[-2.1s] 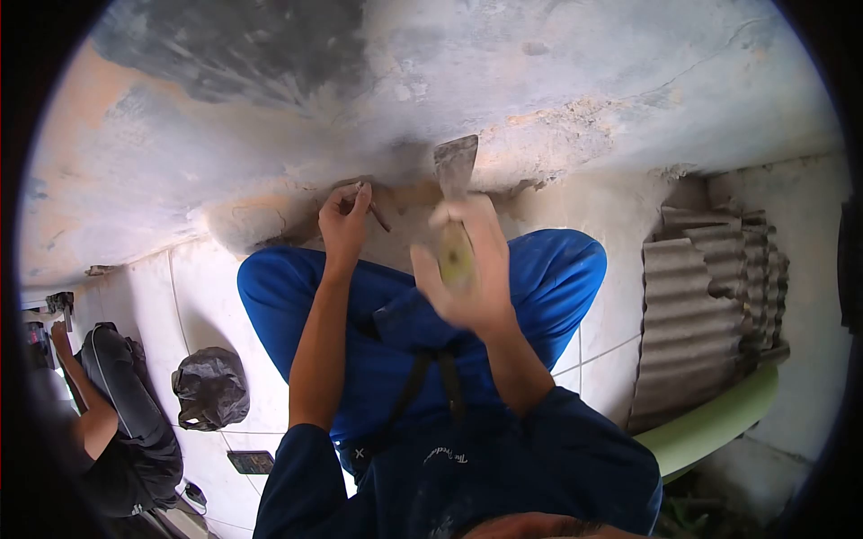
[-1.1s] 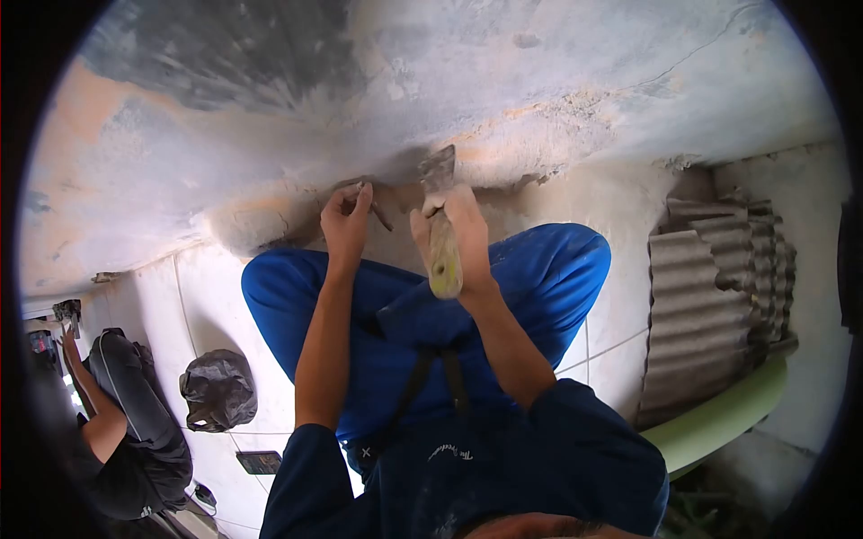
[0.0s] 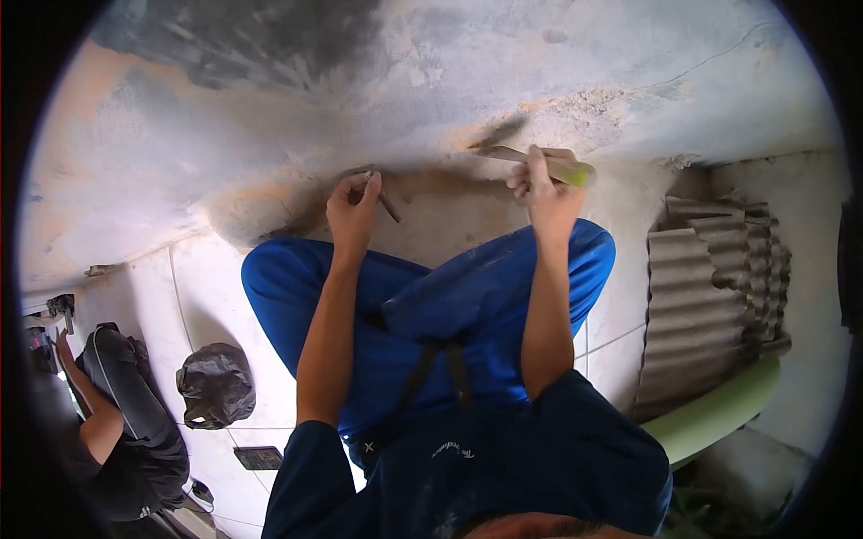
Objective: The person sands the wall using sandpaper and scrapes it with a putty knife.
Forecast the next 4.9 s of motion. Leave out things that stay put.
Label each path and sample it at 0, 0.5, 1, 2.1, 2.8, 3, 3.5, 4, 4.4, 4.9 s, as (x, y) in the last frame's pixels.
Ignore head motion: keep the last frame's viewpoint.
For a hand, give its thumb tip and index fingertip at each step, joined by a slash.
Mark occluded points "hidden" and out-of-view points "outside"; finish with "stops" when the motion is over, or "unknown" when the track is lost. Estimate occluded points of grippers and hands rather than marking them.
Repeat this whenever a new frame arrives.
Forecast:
putty knife with green handle: (534, 162) (552, 177) (530, 181) (535, 190) (494, 192) (465, 215) (488, 199) stops
right hand: (540, 146)/(537, 155) (558, 158)/(555, 169) (520, 160)/(516, 160) (516, 178)/(514, 190) (492, 179)/(501, 193) (458, 200)/(471, 210) (487, 188)/(490, 188) (490, 188)/(493, 191) (492, 192)/(493, 197) (485, 190)/(489, 193)

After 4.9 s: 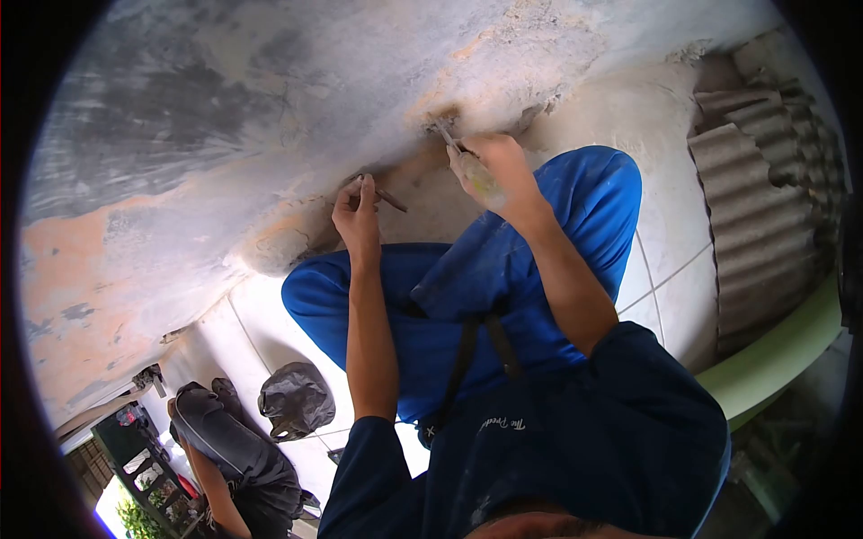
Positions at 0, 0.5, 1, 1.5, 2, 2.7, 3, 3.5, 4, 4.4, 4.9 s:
putty knife with green handle: (467, 163) (470, 161) (452, 188) (530, 121) (503, 122) (501, 137) (493, 138) (485, 146) (493, 145) (462, 168) (424, 234)
right hand: (459, 155)/(465, 157) (460, 153)/(467, 157) (444, 181)/(446, 174) (515, 124)/(512, 102) (487, 108)/(478, 102) (488, 110)/(472, 111) (477, 116)/(466, 110) (462, 120)/(452, 123) (474, 114)/(462, 105) (437, 153)/(432, 141) (437, 240)/(419, 228)

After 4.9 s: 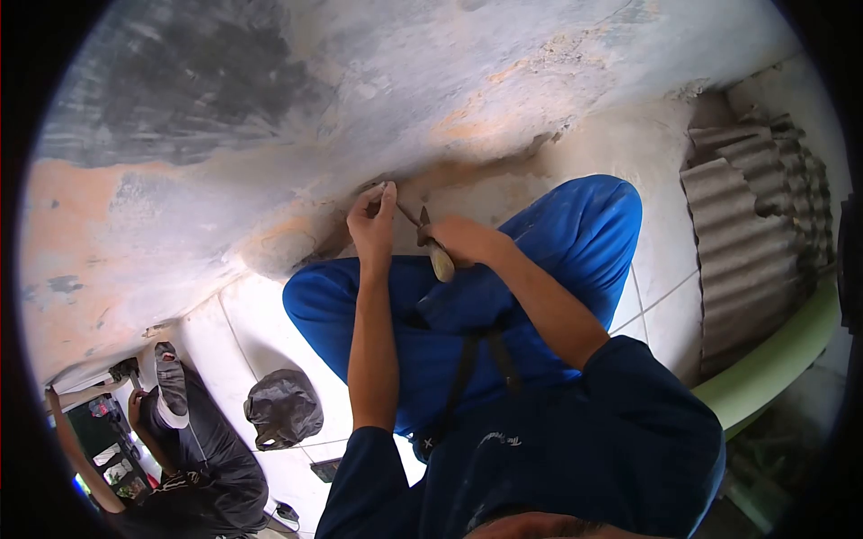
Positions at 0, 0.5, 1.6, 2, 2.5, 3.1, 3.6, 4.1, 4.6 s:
folded brown sandpaper: (401, 208) (424, 201) hidden hidden hidden hidden outside hidden hidden
left hand: (393, 188)/(391, 187) (412, 191)/(406, 191) (434, 207)/(424, 203) stops
right hand: (446, 254)/(429, 241) (439, 208)/(442, 190) unknown

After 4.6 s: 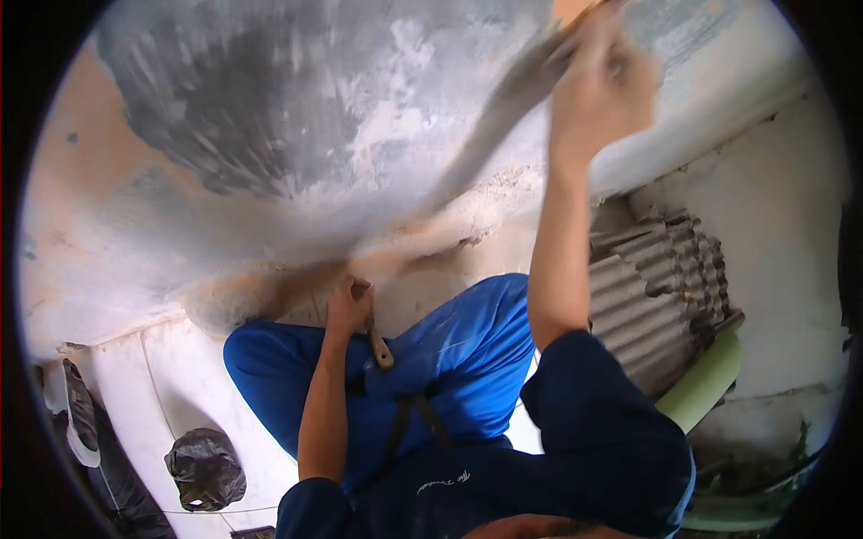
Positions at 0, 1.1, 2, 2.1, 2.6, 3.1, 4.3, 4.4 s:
folded brown sandpaper: (573, 38) (554, 52) (559, 58) (560, 59) (550, 66) hidden (553, 70) (555, 68)
right hand: (604, 16)/(606, 28) (557, 44)/(565, 49) (641, 2)/(643, 5) (617, 16)/(622, 20) (589, 26)/(592, 32) (613, 12)/(619, 17) (602, 27)/(605, 33) (632, 9)/(632, 15)

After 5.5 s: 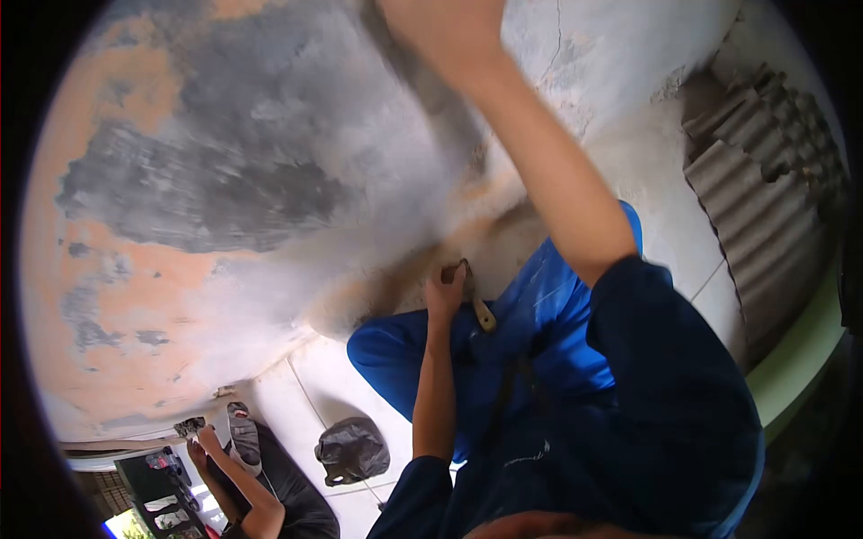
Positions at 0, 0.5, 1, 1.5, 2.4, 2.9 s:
putty knife with green handle: (479, 305) (479, 305) (479, 305) (479, 305) (459, 292) (458, 289)
folded brown sandpaper: (417, 85) (472, 198) (451, 244) (439, 239) (374, 262) (366, 263)
left hand: (464, 268)/(455, 267) (462, 260)/(455, 260) (449, 258)/(454, 252) (450, 255)/(449, 253) (389, 273)/(385, 274) (382, 272)/(377, 274)
right hand: outside (475, 206)/(472, 194) (454, 231)/(447, 236) (458, 231)/(454, 228) (489, 337)/(468, 306) (473, 317)/(460, 290)

